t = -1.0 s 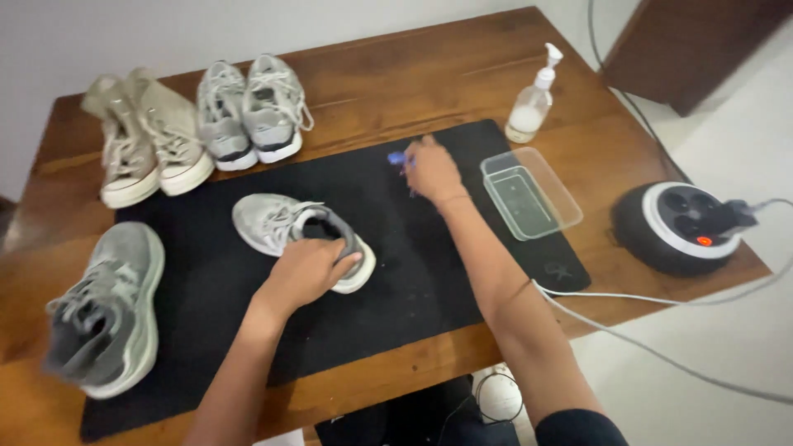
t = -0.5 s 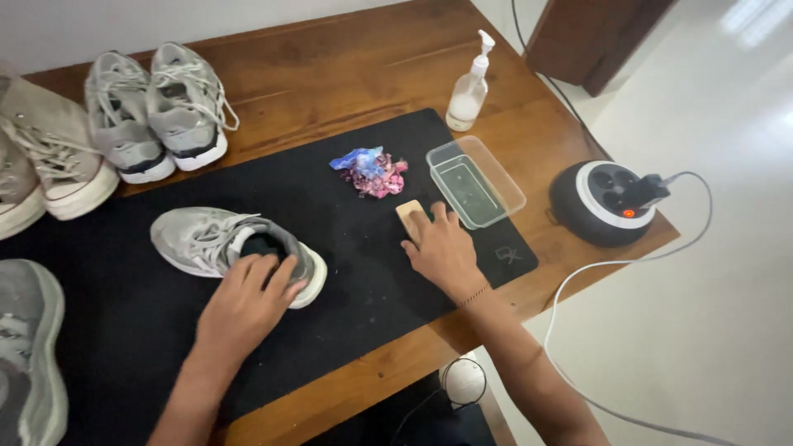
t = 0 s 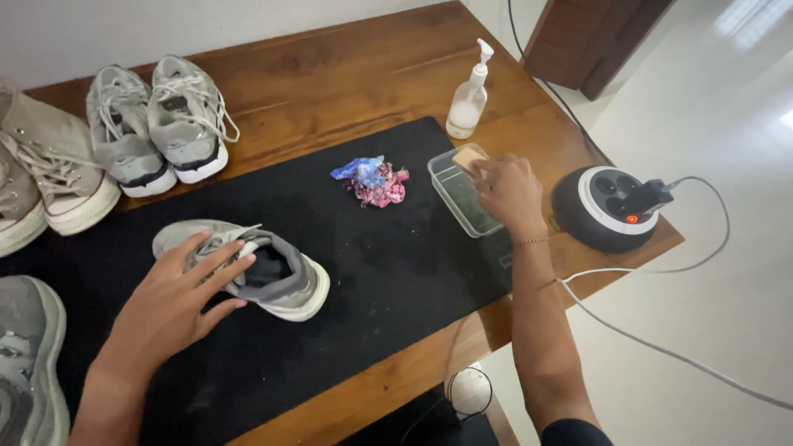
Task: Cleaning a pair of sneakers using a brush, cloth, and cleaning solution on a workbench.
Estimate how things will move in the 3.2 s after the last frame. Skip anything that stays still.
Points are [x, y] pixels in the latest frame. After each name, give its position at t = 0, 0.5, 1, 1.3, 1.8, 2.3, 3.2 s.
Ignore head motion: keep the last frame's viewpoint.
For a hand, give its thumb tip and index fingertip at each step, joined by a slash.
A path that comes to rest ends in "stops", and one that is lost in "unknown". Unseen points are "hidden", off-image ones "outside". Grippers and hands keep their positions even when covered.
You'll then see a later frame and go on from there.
grey sneaker with thick white sole: [243, 268] [247, 264] [263, 288] [264, 288] [261, 281] [252, 281] [255, 280]
small wooden brush: [473, 161] [471, 172] [477, 158] [477, 170] [472, 175] [443, 195] [298, 299]
left hand: [242, 303]/[252, 258] [256, 294]/[246, 268] [270, 242]/[230, 252] [270, 253]/[251, 238] [254, 253]/[238, 225] [235, 256]/[235, 223] [246, 258]/[235, 222]
right hand: [480, 179]/[473, 166] [474, 180]/[470, 178] [483, 177]/[477, 162] [483, 185]/[481, 170] [486, 191]/[478, 173] [442, 216]/[444, 182] [318, 315]/[298, 299]

